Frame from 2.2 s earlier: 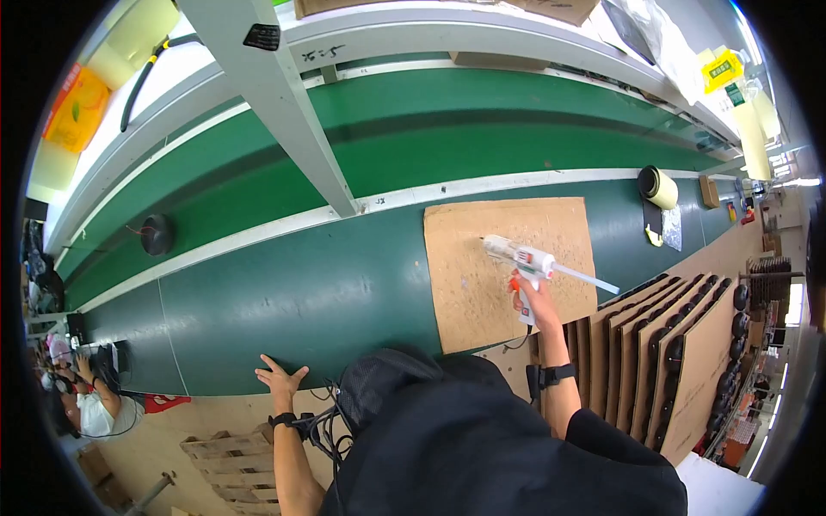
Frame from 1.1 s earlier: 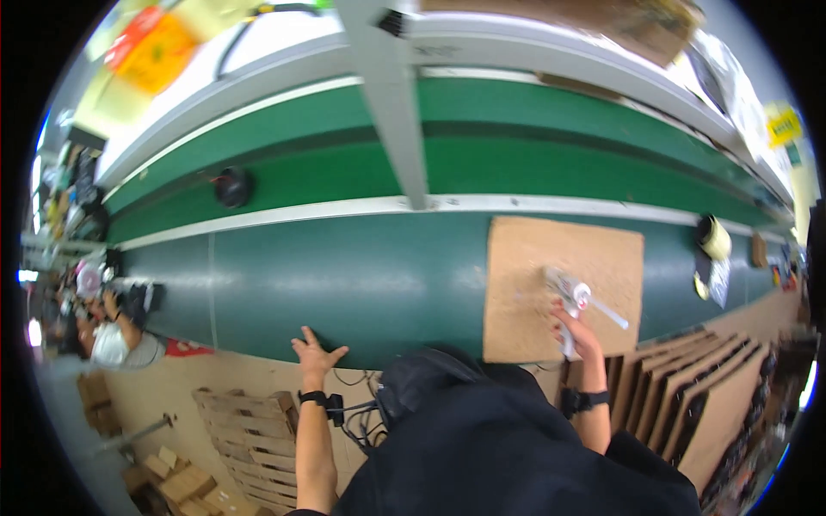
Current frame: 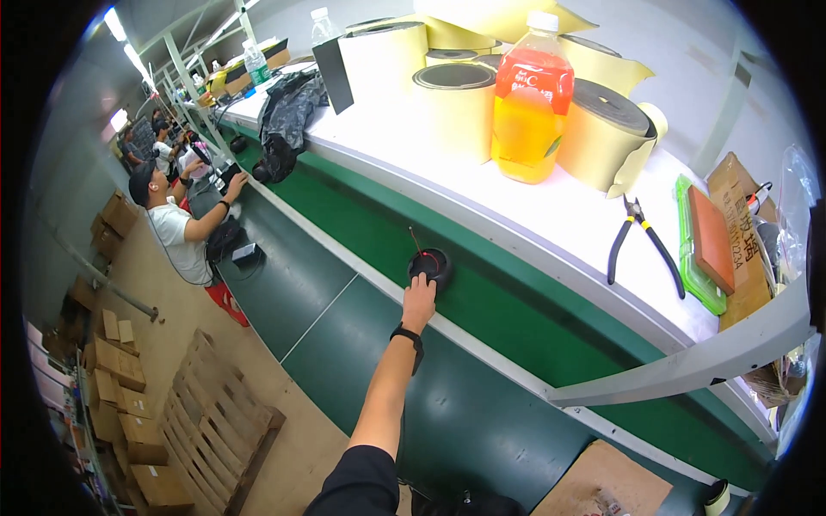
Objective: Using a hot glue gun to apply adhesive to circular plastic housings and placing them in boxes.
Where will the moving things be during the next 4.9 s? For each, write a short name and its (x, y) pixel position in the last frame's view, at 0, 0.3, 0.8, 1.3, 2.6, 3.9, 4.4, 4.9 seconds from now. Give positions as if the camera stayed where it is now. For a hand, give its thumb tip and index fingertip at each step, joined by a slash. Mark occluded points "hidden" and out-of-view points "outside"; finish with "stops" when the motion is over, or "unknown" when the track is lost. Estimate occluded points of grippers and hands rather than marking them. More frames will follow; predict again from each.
white hot glue gun: (607, 503) outside (600, 514) outside outside outside outside outside
round black plastic housing with red wires: (430, 268) (441, 317) (518, 485) (537, 513) (515, 494) (519, 486) stops
left hand: (429, 298)/(431, 288) (452, 332)/(448, 328) (475, 455)/(486, 436) (493, 493)/(500, 479) (507, 471)/(503, 467) (476, 493)/(470, 488) (506, 473)/(495, 472) (489, 482)/(478, 480)
right hand: (591, 466)/(592, 463) (591, 492)/(594, 489) outside outside outside outside outside outside

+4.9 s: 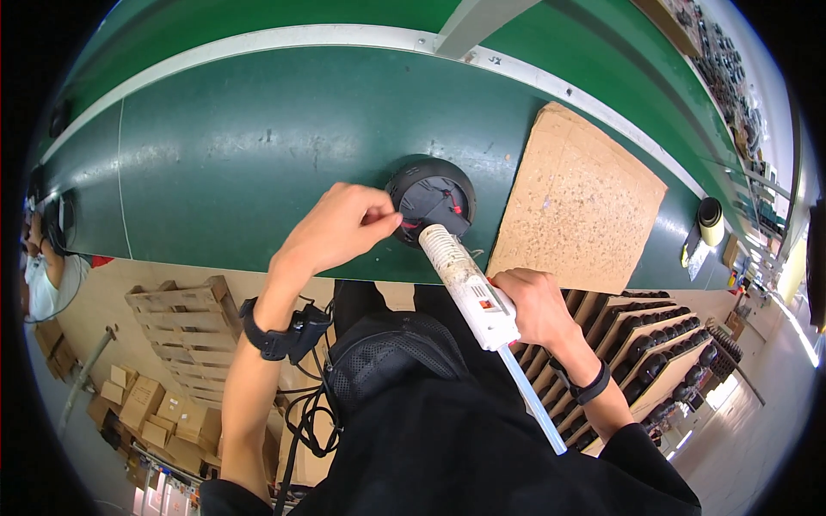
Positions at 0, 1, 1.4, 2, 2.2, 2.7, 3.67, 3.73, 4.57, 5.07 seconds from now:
white hot glue gun: (470, 289) (529, 265) (567, 219) (575, 197) (575, 197) (575, 197) hidden hidden hidden hidden
round black plastic housing with red wires: (431, 201) (430, 201) (404, 203) (334, 174) hidden hidden (673, 382) (676, 382) hidden hidden
flattened printed cardboard box: hidden hidden hidden (450, 430) (450, 430) (450, 430) (450, 430) (450, 430) (436, 462) (411, 477)
left hand: (397, 219)/(381, 224) (383, 231)/(407, 157) (391, 248)/(382, 166) (309, 216)/(287, 124) (311, 210)/(295, 133) (530, 283)/(568, 224) (664, 386)/(681, 369) (659, 387)/(675, 372) (664, 370)/(665, 373) (573, 410)/(574, 429)
right hand: (493, 311)/(496, 293) (541, 304)/(541, 290) (553, 249)/(565, 227) (513, 297)/(520, 278) (497, 355)/(496, 349) (458, 390)/(453, 385) (433, 406)/(427, 400) (438, 406)/(433, 399) (461, 442)/(453, 449) (477, 428)/(470, 431)

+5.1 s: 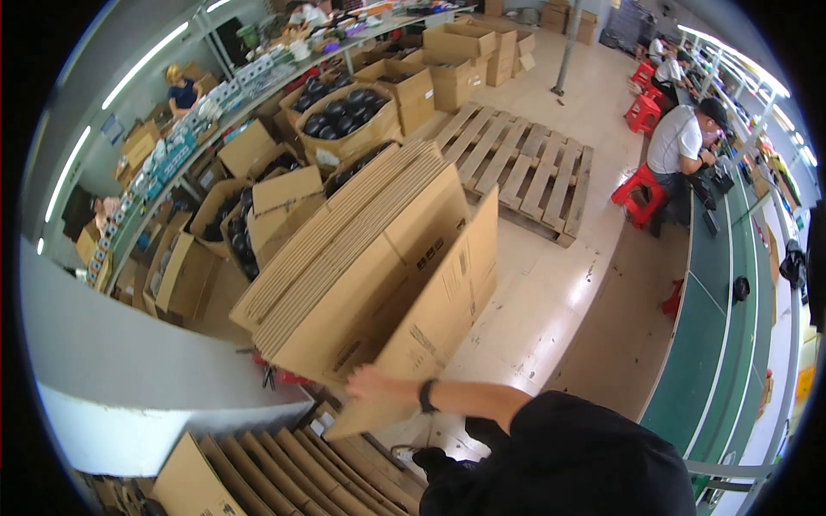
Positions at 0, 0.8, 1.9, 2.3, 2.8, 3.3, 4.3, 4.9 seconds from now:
flattened printed cardboard box: (432, 316) (667, 182) (534, 117) (522, 148) (514, 163) (614, 197) stops
left hand: outside (449, 277)/(434, 290) (444, 129)/(443, 133) (465, 174)/(466, 170) (481, 205)/(478, 208) (477, 233)/(476, 232) (529, 270)/(529, 274) (663, 299)/(660, 298)
right hand: (354, 404)/(351, 392) (552, 377)/(544, 384) (600, 197)/(598, 200) (536, 191)/(537, 193) (530, 222)/(529, 225) (511, 259)/(512, 269) (469, 438)/(468, 437) (564, 495)/(567, 502)

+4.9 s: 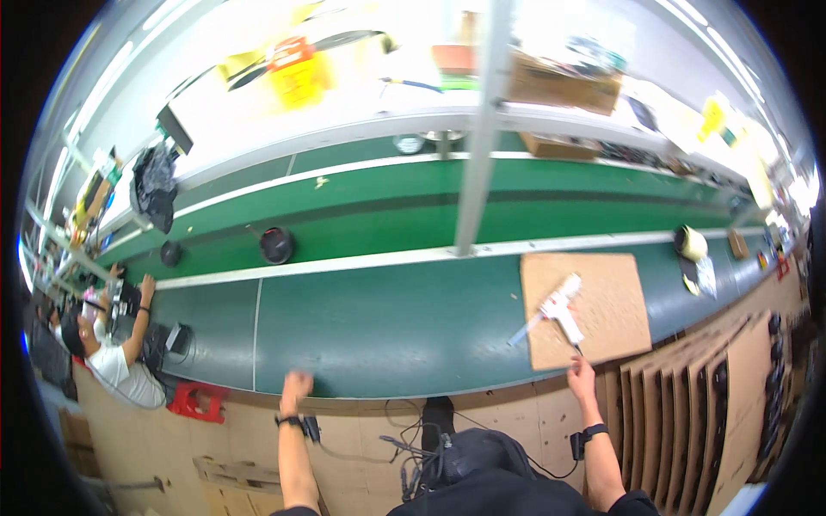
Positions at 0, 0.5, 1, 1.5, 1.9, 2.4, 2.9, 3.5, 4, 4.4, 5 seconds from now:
white hot glue gun: (561, 303) (552, 299) (553, 303) (560, 291) (520, 318) (436, 325) (425, 338) (431, 344) (442, 344) (444, 352) (445, 354)
round black plastic housing with red wires: (276, 245) (263, 244) (326, 315) (367, 332) (413, 350) (418, 347) (418, 351) (417, 343) (418, 345) (418, 324) (420, 326)
left hand: (286, 388)/(287, 391) (281, 255)/(245, 247) (343, 338)/(302, 309) (334, 325)/(339, 314) (379, 358)/(383, 345) (414, 325)/(414, 323) (428, 323)/(423, 326) (403, 341)/(401, 342) (389, 344)/(389, 338) (403, 324)/(399, 334) (399, 317)/(396, 328)
right hand: (555, 368)/(557, 355) (566, 345)/(582, 325) (563, 341)/(581, 319) (565, 319)/(573, 306) (533, 360)/(532, 350) (467, 377)/(461, 358) (455, 379)/(457, 369) (458, 379)/(464, 371) (469, 376)/(470, 362) stops

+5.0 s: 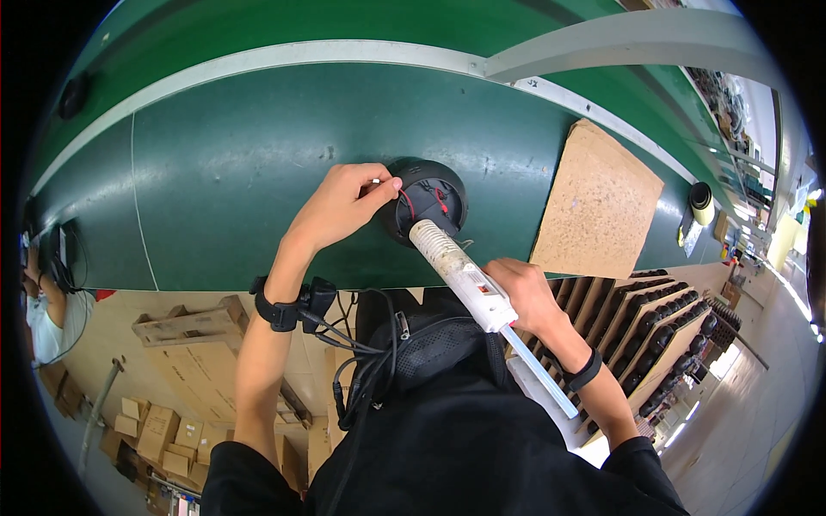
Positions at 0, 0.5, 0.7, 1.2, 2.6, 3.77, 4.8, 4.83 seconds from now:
white hot glue gun: (465, 277) (468, 273) (476, 275) (526, 274) (592, 210) stops
round black plastic housing with red wires: (426, 203) (423, 204) (423, 203) (421, 206) (620, 342) (692, 343) hidden hidden
left hand: (395, 184)/(383, 197) (365, 235)/(358, 242) (355, 216)/(361, 210) (394, 252)/(406, 167) (594, 347)/(629, 311) (682, 343)/(690, 332) (358, 354)/(352, 350) (356, 362)/(349, 357)
right hand: (485, 295)/(490, 280) (486, 297)/(490, 274) (493, 303)/(495, 274) (531, 305)/(529, 291) (583, 397)/(585, 393) (620, 397)/(625, 396) (584, 372)/(586, 366) (571, 365)/(572, 358)

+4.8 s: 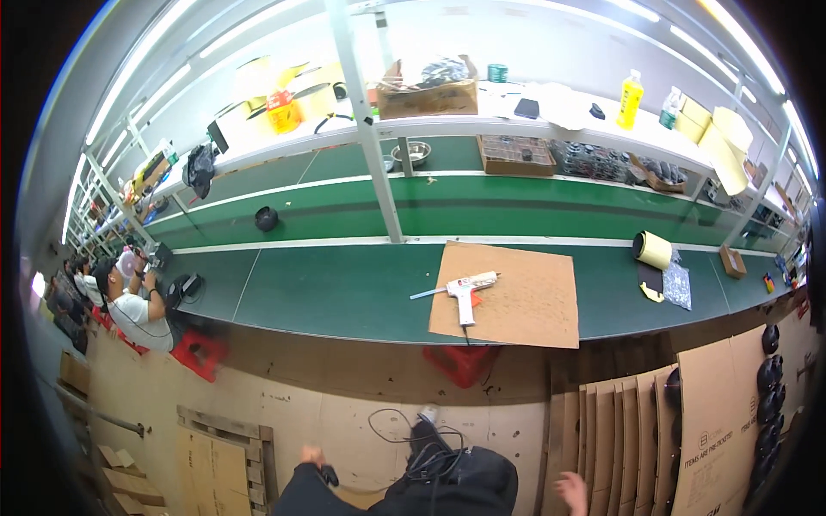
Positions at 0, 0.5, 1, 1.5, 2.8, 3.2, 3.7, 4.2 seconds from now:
white hot glue gun: (469, 289) (469, 289) (464, 286) (462, 287) (409, 299) (412, 302) (396, 291) (366, 312)
round black plastic housing with red wires: (266, 218) (266, 218) (266, 218) (266, 218) (325, 262) (360, 302) (366, 287) (357, 277)
left hand: (325, 453)/(322, 449) (291, 399)/(292, 402) (301, 344)/(284, 330) (273, 341)/(275, 341) (313, 262)/(313, 249) (345, 321)/(343, 303) (353, 298)/(360, 290) (384, 286)/(386, 286)
right hand: (572, 478)/(574, 471) (511, 415)/(509, 419) (469, 322)/(491, 308) (474, 320)/(486, 305) (419, 340)/(425, 337) (422, 348)/(420, 334) (398, 339)/(400, 327) (368, 341)/(377, 337)

